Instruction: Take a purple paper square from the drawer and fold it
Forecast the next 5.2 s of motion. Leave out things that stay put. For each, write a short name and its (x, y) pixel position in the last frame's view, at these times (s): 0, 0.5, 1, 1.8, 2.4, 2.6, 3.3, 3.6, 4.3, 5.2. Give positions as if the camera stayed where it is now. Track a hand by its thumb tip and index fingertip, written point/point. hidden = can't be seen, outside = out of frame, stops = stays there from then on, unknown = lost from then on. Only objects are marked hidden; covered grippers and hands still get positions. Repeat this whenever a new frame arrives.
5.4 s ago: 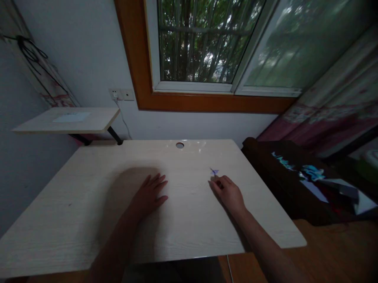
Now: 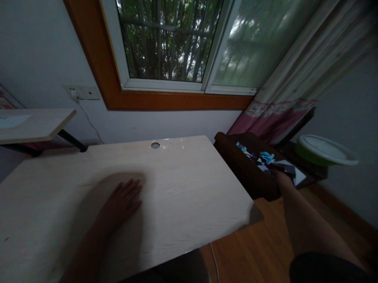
purple paper square: hidden hidden (282, 165) (261, 148) (187, 168) (167, 178) (143, 195) (142, 192) (140, 188) (141, 191)

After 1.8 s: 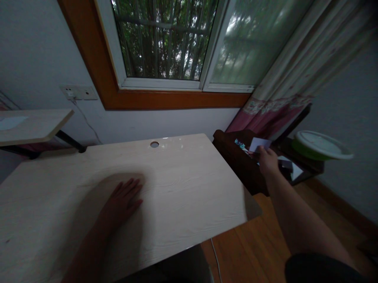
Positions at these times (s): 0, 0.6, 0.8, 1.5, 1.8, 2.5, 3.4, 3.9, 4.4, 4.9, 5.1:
purple paper square: (259, 145) (186, 165) (167, 176) (143, 193) (142, 191) (140, 186) (142, 189) (142, 191) (141, 188) (140, 189) (137, 186)
right hand: (256, 146)/(253, 147) (186, 165)/(186, 170) (168, 176)/(169, 182) (143, 195)/(141, 197) (148, 191)/(146, 193) (152, 185)/(151, 188) (152, 186)/(150, 188) (151, 189)/(149, 185) (152, 188)/(151, 188) stops

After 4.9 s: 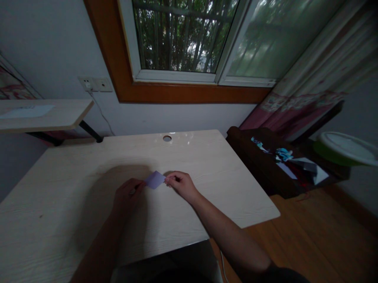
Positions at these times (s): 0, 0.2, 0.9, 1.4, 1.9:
purple paper square: (155, 180) (152, 176) (140, 170) (133, 169) (133, 172)
left hand: (143, 184)/(143, 186) (140, 183)/(142, 184) (130, 177)/(129, 177) (124, 176)/(124, 177) (122, 176)/(122, 178)

